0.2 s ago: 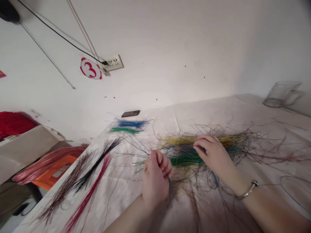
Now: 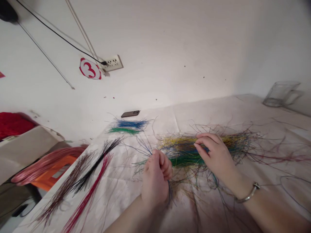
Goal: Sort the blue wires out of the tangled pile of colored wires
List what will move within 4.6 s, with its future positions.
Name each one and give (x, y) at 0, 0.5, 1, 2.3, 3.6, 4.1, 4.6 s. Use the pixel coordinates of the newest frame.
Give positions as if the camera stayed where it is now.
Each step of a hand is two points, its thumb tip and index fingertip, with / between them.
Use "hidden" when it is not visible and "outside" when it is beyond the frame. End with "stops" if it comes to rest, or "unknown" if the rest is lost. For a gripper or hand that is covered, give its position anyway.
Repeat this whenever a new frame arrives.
bunch of blue wires: (156, 162) (166, 162) (162, 161) (171, 169) (174, 175) (174, 172) (175, 171)
left hand: (157, 149)/(161, 165) (176, 156)/(179, 159) (165, 153)/(178, 162) (171, 153)/(172, 166) (179, 161)/(177, 171) (177, 159)/(178, 169) (177, 159)/(178, 169)
right hand: (197, 144)/(196, 145) (200, 149)/(197, 146) (189, 160)/(185, 159) (198, 149)/(197, 151) (198, 153)/(198, 155) (201, 143)/(201, 144) (206, 139)/(207, 141)

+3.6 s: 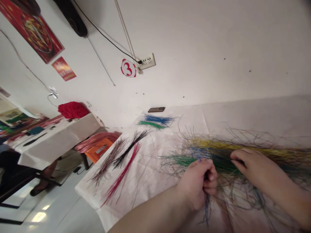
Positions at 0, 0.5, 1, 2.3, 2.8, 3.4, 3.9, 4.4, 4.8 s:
bunch of blue wires: (207, 176) (207, 172) (207, 172) (208, 174) (208, 174) (208, 174) (207, 174) (201, 165) (195, 161)
left hand: (213, 163)/(209, 172) (212, 160)/(211, 170) (211, 160)/(211, 171) (211, 160)/(212, 171) (211, 159)/(212, 170) (212, 160)/(213, 171) (214, 160)/(217, 168) (208, 153)/(209, 159) (203, 150)/(203, 153)
right hand: (233, 159)/(233, 162) (243, 148)/(242, 151) (253, 145)/(253, 147) (273, 144)/(285, 131) (223, 155)/(223, 156) (232, 150)/(225, 143) (227, 162)/(228, 168) (223, 168)/(221, 171) (236, 163)/(235, 168)

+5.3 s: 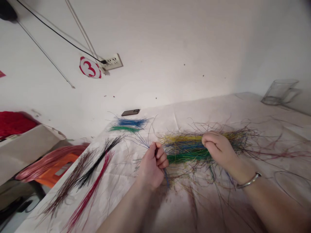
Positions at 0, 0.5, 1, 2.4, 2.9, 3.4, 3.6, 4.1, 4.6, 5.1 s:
bunch of blue wires: (157, 155) (182, 165) (190, 157) (211, 133) (210, 141) (207, 141) (204, 141) (194, 151) (206, 152) (187, 155)
left hand: (157, 141)/(160, 147) (192, 168)/(186, 187) (185, 159)/(189, 171) (183, 159)/(185, 167) (186, 161)/(187, 170) (185, 159)/(187, 166) (183, 155)/(186, 164) (186, 160)/(190, 168) (195, 173)/(195, 186) (182, 159)/(188, 152)
right hand: (207, 142)/(208, 149) (181, 168)/(170, 163) (192, 144)/(191, 155) (223, 122)/(217, 125) (217, 125)/(220, 127) (212, 126)/(210, 129) (210, 128)/(208, 130) (199, 136)/(195, 140) (205, 131)/(205, 137) (184, 154)/(192, 168)

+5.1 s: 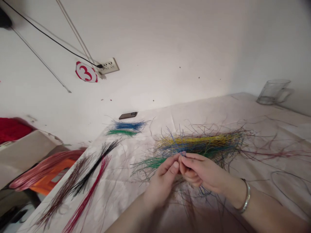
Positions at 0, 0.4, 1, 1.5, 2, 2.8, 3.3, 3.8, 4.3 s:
bunch of blue wires: (183, 159) (182, 171) (175, 163) (166, 157) (164, 157) (157, 154) (151, 151) stops
left hand: (178, 163)/(184, 156) (180, 173)/(189, 168) (177, 165)/(179, 165) (159, 148)/(160, 151) (151, 144)/(151, 146) (142, 141)/(142, 143) (139, 141)/(140, 142) (143, 142)/(144, 144) (144, 142)/(145, 144)
right hand: (180, 158)/(188, 172) (178, 176)/(188, 193) (177, 170)/(187, 183) (175, 168)/(186, 181) (174, 169)/(181, 184) (175, 175)/(180, 190) (175, 178)/(179, 192) (177, 188)/(184, 195) (177, 187)/(182, 194)

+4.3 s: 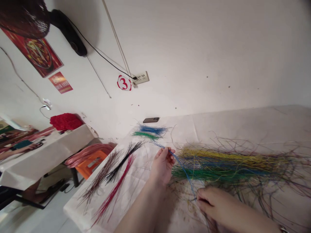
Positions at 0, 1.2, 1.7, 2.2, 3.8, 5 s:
bunch of blue wires: (175, 157) (148, 122) hidden hidden hidden hidden
tangled pile of colored wires: (226, 166) (226, 166) (226, 166) (226, 166) (207, 153) (206, 152)
left hand: (169, 148)/(169, 149) (143, 114)/(145, 116) unknown

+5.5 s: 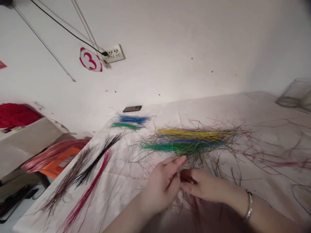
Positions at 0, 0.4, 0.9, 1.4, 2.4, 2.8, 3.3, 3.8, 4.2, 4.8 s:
left hand: (177, 174)/(189, 158) (181, 176)/(197, 175) (178, 170)/(186, 156) (177, 169)/(177, 177) (166, 155)/(169, 161) (152, 146)/(154, 150) (158, 149)/(160, 154) (166, 152)/(169, 157) (174, 156)/(180, 163) (159, 150)/(165, 154)
right hand: (179, 186)/(182, 190) (184, 159)/(185, 184) (181, 157)/(186, 173) (189, 152)/(192, 166) unknown

